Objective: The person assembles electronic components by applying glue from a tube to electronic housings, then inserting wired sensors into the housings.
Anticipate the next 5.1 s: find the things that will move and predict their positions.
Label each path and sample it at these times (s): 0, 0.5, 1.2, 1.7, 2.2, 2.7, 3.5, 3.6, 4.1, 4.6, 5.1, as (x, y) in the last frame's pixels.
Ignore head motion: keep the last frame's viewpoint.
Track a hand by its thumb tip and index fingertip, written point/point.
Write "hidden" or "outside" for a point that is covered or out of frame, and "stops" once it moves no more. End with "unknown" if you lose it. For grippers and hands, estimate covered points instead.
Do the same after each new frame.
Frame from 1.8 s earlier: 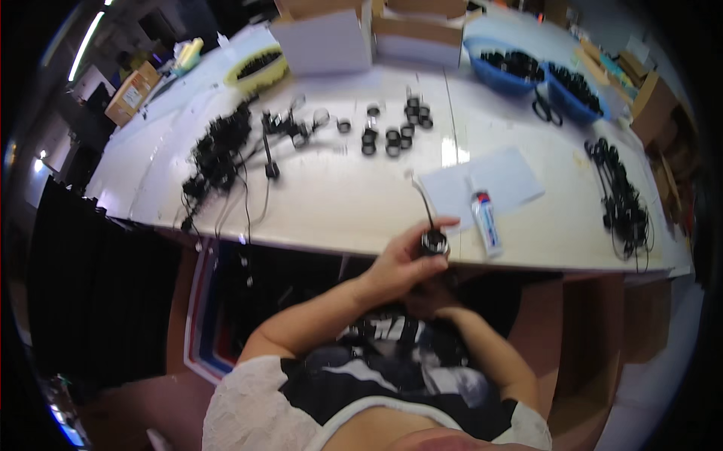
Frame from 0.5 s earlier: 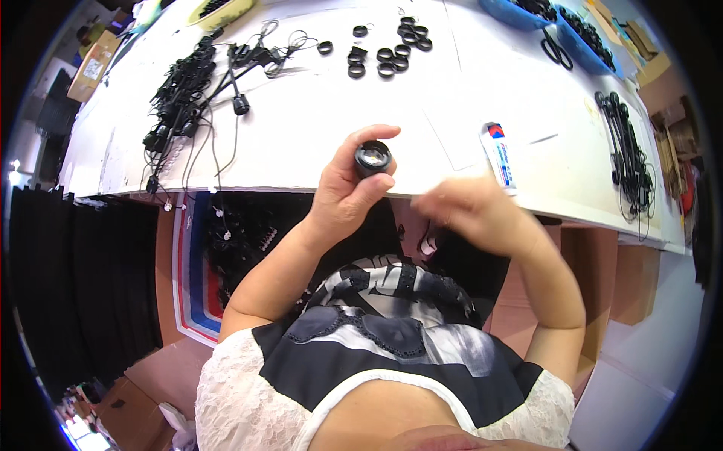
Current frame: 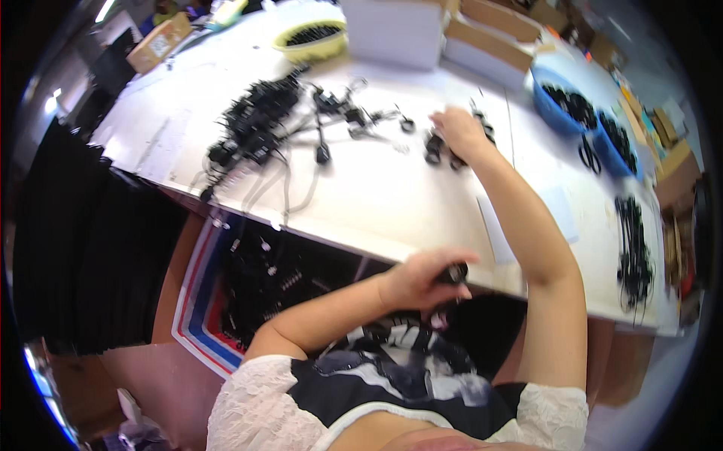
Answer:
black gooseneck lamp housing with cable: (454, 274) (442, 268) (423, 240) (436, 256) (426, 265) (419, 257) (476, 296) (473, 312) (470, 313) (478, 312) (481, 317)
black ring cap: (458, 162) (458, 162) (458, 162) (458, 162) (456, 161) (447, 199) (487, 296) (482, 312) (482, 321) (489, 316) (494, 320)
small clear lens: hidden (447, 133) (445, 201) (440, 253) (429, 263) (421, 254) hidden hidden hidden hidden hidden
left hand: (464, 300)/(472, 254) (442, 288)/(455, 252) (426, 258)/(437, 244) (441, 274)/(442, 262) (431, 288)/(438, 264) (419, 277)/(434, 257) (470, 308)/(484, 298) (465, 321)/(485, 303) (473, 321)/(487, 308) (473, 325)/(488, 312) (478, 332)/(492, 315)
right hand: (438, 125)/(436, 122) (445, 139)/(450, 132) (448, 211)/(448, 198) (451, 260)/(440, 243) (459, 167)/(461, 162) (453, 195)/(456, 181) (497, 309)/(486, 283) (490, 321)/(480, 298) (485, 331)/(481, 306) (493, 330)/(493, 297) (492, 343)/(498, 302)

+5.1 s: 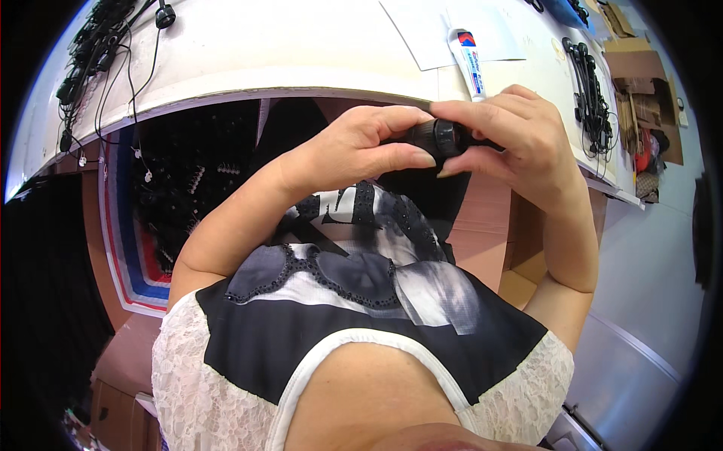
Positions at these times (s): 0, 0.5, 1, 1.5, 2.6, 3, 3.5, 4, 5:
black gooseneck lamp housing with cable: (425, 139) (430, 132) (429, 132) (427, 130) outside outside (656, 178) hidden hidden
black ring cap: (447, 138) (455, 128) (451, 124) (448, 123) outside outside hidden hidden hidden
left hand: (425, 162)/(439, 138) (435, 160)/(440, 130) (433, 163)/(436, 138) (435, 162)/(437, 133) (367, 0)/(418, 8) outside outside (318, 12)/outside outside
right hand: (451, 174)/(447, 109) (440, 161)/(439, 101) (444, 151)/(452, 104) (446, 151)/(459, 109) (417, 147)/(411, 121) (398, 141)/(385, 142) (673, 175)/(658, 163) unknown

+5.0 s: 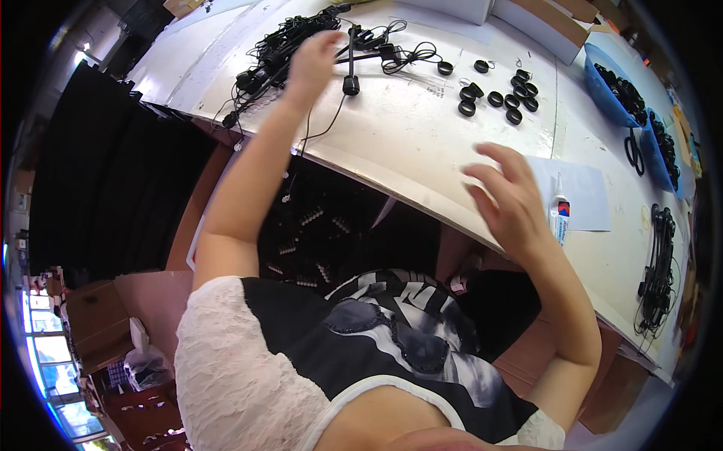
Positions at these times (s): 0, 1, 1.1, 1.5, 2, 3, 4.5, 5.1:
black gooseneck lamp housing with cable: (350, 85) (343, 75) (336, 71) (216, 51) (140, 113) (579, 181) (429, 175) (466, 238)
left hand: (332, 44)/(340, 34) (354, 61)/(356, 52) (345, 59)/(352, 43) (220, 40)/(213, 11) (151, 88)/(168, 39) (352, 128)/(361, 113) (410, 176)/(453, 154) (470, 256)/(489, 224)
right hand: (476, 187)/(475, 172) (450, 156)/(447, 152) (451, 157)/(448, 154) (452, 157)/(449, 154) (460, 149)/(456, 135) (593, 129)/(563, 140) (466, 289)/(477, 268) (493, 263)/(504, 244)

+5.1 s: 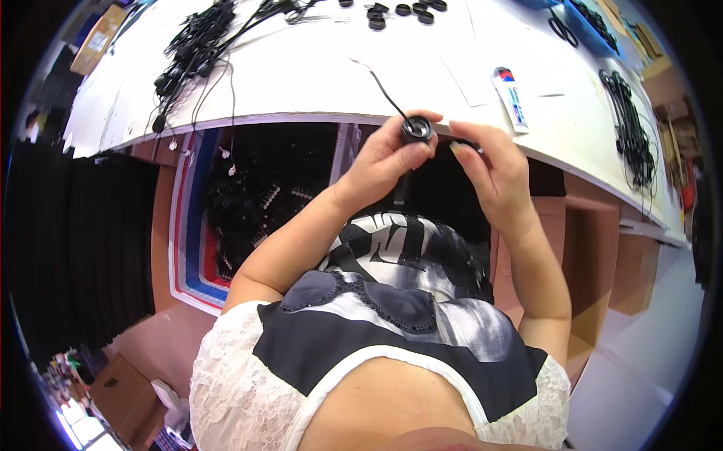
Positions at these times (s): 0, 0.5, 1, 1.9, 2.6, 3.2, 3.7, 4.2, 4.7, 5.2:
black gooseneck lamp housing with cable: (416, 131) (445, 162) (443, 176) (442, 187) (441, 171) (456, 161) (427, 140) (403, 118) (410, 135) (410, 158)
white glue tube: (511, 98) (511, 98) (511, 98) (511, 98) (511, 98) (511, 98) (511, 98) (511, 103) (453, 158) (448, 183)
left hand: (427, 147)/(436, 115) (396, 169)/(398, 134) (415, 151)/(419, 155) (424, 177)/(417, 172) (424, 150)/(428, 154) (429, 160)/(429, 142) (441, 145)/(445, 136) (438, 125)/(437, 109) (449, 143)/(450, 132) (448, 175)/(447, 162)
right hand: (457, 150)/(460, 128) (444, 148)/(435, 146) (446, 168)/(443, 156) (445, 178)/(444, 169) (448, 167)/(442, 158) (457, 134)/(451, 127) (452, 187)/(450, 180) (505, 81)/(516, 84) (459, 145)/(461, 151) (442, 171)/(460, 181)

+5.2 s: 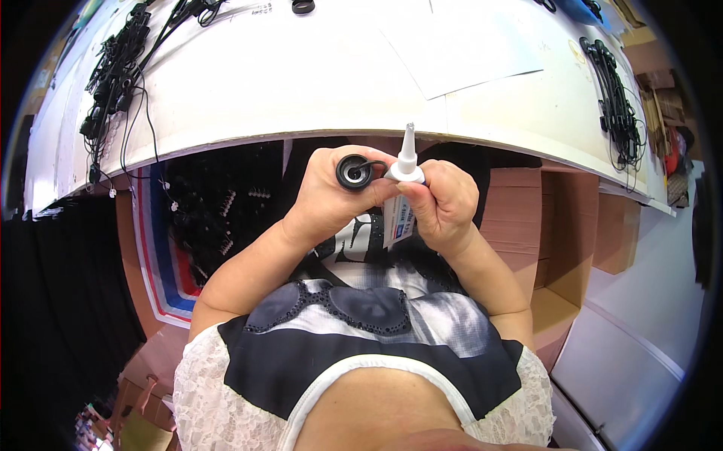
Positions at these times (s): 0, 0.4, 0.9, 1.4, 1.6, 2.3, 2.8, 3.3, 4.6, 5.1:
black gooseneck lamp housing with cable: (354, 171) (358, 173) (360, 171) (397, 169) (405, 173) (405, 185) (405, 175) (406, 141) (428, 150) (337, 115)
white glue tube: (402, 197) (402, 203) (402, 206) (430, 215) (498, 246) (479, 250) (478, 257) (495, 118) (489, 77) (489, 77)
left hand: (401, 187)/(401, 169) (405, 190)/(401, 173) (408, 186)/(406, 172) (431, 197)/(432, 182) (430, 202)/(443, 169) (422, 204)/(448, 181) (431, 202)/(447, 173) (418, 168)/(429, 121) (470, 192)/(479, 109) (360, 146)/(373, 98)
right hand: (394, 186)/(418, 190) (397, 188)/(422, 194) (399, 184)/(425, 192) (439, 186)/(446, 195) (496, 195)/(485, 220) (462, 194)/(450, 220) (460, 199)/(445, 222) (489, 64)/(485, 82) (376, 191)/(373, 187) (393, 12)/(398, 4)

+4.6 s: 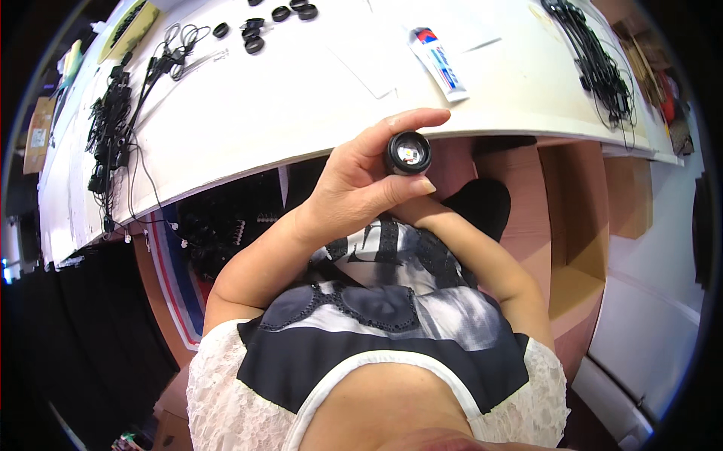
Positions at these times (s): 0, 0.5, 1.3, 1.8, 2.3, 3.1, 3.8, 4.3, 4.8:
black gooseneck lamp housing with cable: (408, 153) (298, 147) (262, 155) (265, 140) (272, 150) (292, 143) (263, 134) (285, 134) (291, 136)
small clear lens: hidden hidden hidden hidden hidden (284, 16) (323, 78) (308, 76) (301, 79)
left hand: (435, 189)/(432, 106) (316, 172)/(329, 122) (250, 176)/(295, 134) (259, 165)/(291, 122) (259, 175)/(297, 132) (284, 166)/(314, 127) (258, 156)/(290, 107) (276, 162)/(312, 120) (285, 163)/(316, 125)
right hand: (374, 202)/(371, 198) (343, 31)/(347, 22) (268, 24)/(278, 17) outside outside (288, 24)/(292, 16) (325, 81)/(321, 63) (323, 81)/(329, 66) (307, 79)/(309, 67)

